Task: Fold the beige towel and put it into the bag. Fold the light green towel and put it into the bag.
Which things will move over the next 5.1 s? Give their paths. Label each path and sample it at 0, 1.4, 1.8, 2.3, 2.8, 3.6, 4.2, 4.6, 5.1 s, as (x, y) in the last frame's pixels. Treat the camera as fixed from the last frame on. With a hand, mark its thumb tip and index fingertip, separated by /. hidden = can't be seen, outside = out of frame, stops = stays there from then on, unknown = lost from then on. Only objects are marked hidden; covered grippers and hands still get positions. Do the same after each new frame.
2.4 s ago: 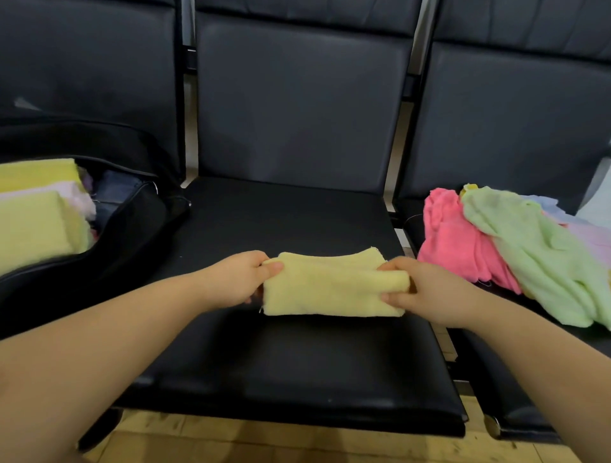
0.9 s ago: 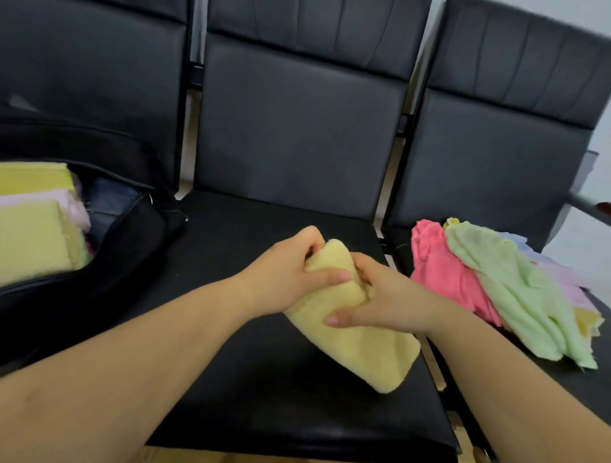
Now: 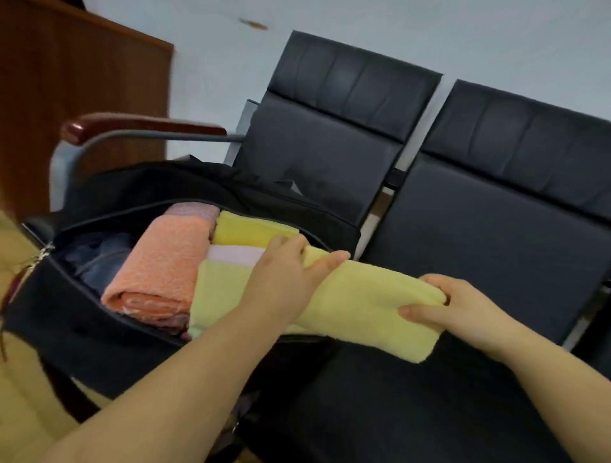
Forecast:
beige (pale yellow) towel: (358, 304) (275, 254) (254, 249) stops
left hand: (345, 247)/(307, 263) (259, 251)/(236, 226) (476, 378)/(460, 346) outside outside outside outside outside outside
right hand: (397, 312)/(401, 301) (296, 258)/(313, 241) (463, 400)/(472, 364) outside outside outside outside outside outside

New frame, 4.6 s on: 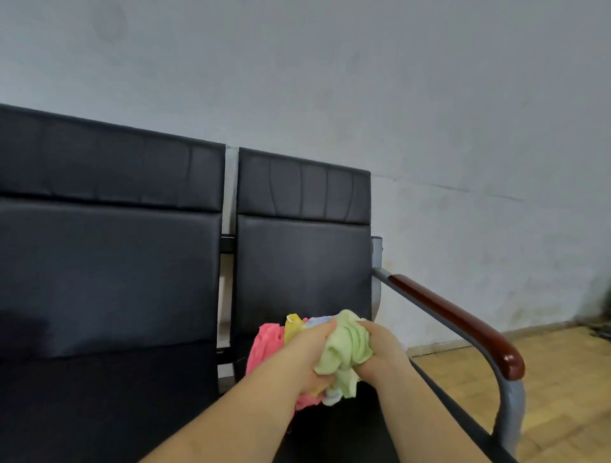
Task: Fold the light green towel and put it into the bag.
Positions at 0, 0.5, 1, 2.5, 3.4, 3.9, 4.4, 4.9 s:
light green striped towel: (344, 351) (315, 239) (127, 324) outside outside outside outside outside
left hand: (337, 323)/(344, 334) (292, 214)/(294, 220) (10, 324)/(22, 277) outside outside outside outside outside
right hand: (348, 324)/(343, 324) (318, 205)/(306, 205) (121, 287)/(128, 287) outside outside outside outside (194, 451)/(195, 458)

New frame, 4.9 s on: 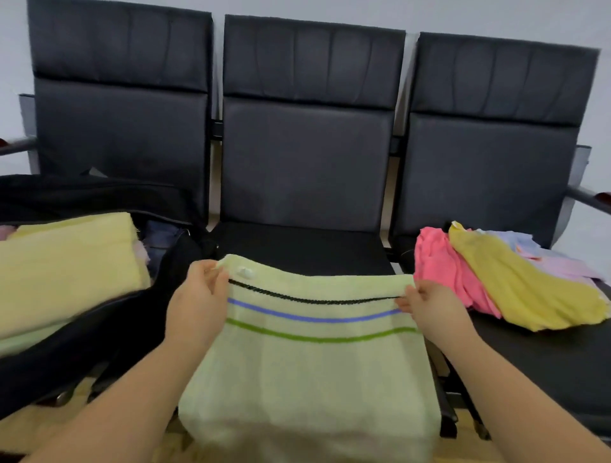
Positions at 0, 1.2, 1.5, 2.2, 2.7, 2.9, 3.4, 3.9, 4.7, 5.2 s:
light green striped towel: (315, 368) (312, 295) (316, 302) (315, 347) (313, 350) (316, 355) (320, 380) (323, 371) (315, 319) (316, 302)
left hand: (222, 268)/(214, 266) (278, 237)/(268, 248) (282, 265)/(275, 240) (229, 323)/(212, 325) (219, 322)/(234, 303) (214, 325)/(232, 297) (198, 281)/(202, 288) (181, 206)/(199, 231) (287, 292)/(271, 255) (254, 306)/(234, 293)
right hand: (408, 288)/(404, 296) (350, 243)/(356, 244) (352, 261)/(358, 239) (403, 331)/(412, 333) (409, 329)/(391, 317) (418, 341)/(404, 319) (448, 332)/(443, 329) (469, 235)/(449, 246) (354, 300)/(367, 254) (381, 317)/(395, 290)

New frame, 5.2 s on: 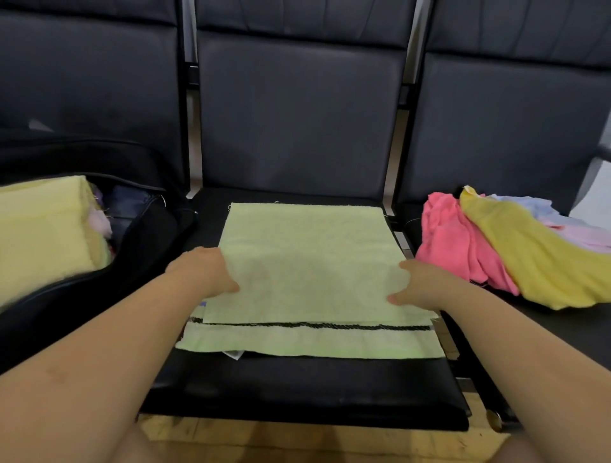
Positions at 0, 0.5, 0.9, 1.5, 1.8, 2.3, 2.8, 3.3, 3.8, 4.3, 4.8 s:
light green striped towel: (310, 279) (312, 281) (313, 280) (312, 288) (312, 290) (315, 292) (319, 328) (312, 316) (315, 291) (318, 313) (314, 308)
left hand: (239, 285)/(216, 270) (227, 319)/(206, 318) (205, 253)/(203, 255) (191, 350)/(182, 351) (192, 337)/(184, 347) (150, 253)/(161, 249) (62, 107)/(88, 98) (199, 197)/(208, 194) (202, 207)/(212, 208) (202, 346)/(196, 351) (305, 302)/(290, 271)
right hand: (385, 296)/(401, 264) (422, 298)/(426, 306) (436, 258)/(432, 261) (437, 344)/(439, 344) (432, 352)/(438, 351) (482, 287)/(466, 279) (591, 128)/outside (423, 205)/(413, 196) (430, 214)/(417, 204) (449, 328)/(438, 329) (311, 300)/(324, 270)

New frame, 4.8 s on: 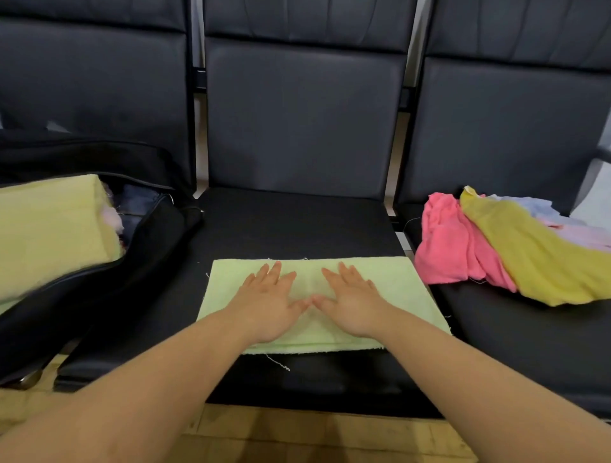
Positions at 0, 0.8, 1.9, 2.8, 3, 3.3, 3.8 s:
light green striped towel: (315, 302) (317, 303) (309, 311) (346, 290) (365, 287) (366, 310) (366, 319)
left hand: (307, 295)/(293, 266) (222, 340)/(216, 334) (204, 325)/(203, 322) (302, 215)/(300, 218) (348, 206)/(346, 209) (345, 261)/(334, 253) (342, 285)/(327, 281)
right hand: (313, 293)/(325, 265) (270, 303)/(271, 301) (180, 349)/(202, 339) (405, 291)/(399, 290) (427, 281)/(433, 287) (425, 303)/(438, 316) (377, 292)/(377, 275)

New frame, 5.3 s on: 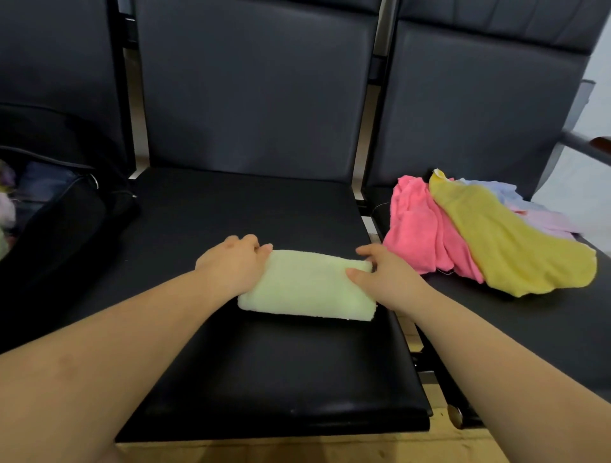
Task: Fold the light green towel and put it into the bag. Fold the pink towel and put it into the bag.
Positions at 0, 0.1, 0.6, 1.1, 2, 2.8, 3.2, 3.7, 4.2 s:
light green striped towel: (307, 284) (309, 288) (317, 330) (271, 351) outside outside outside outside outside
left hand: (268, 238)/(253, 246) (282, 242)/(257, 255) (313, 272)/(291, 265) (253, 295)/(224, 278) outside outside outside outside (290, 274)/(285, 247)
right hand: (346, 268)/(355, 250) (347, 270)/(349, 261) (303, 311)/(316, 270) (236, 348)/(270, 340) outside outside outside (6, 239)/(44, 179) (309, 299)/(318, 252)

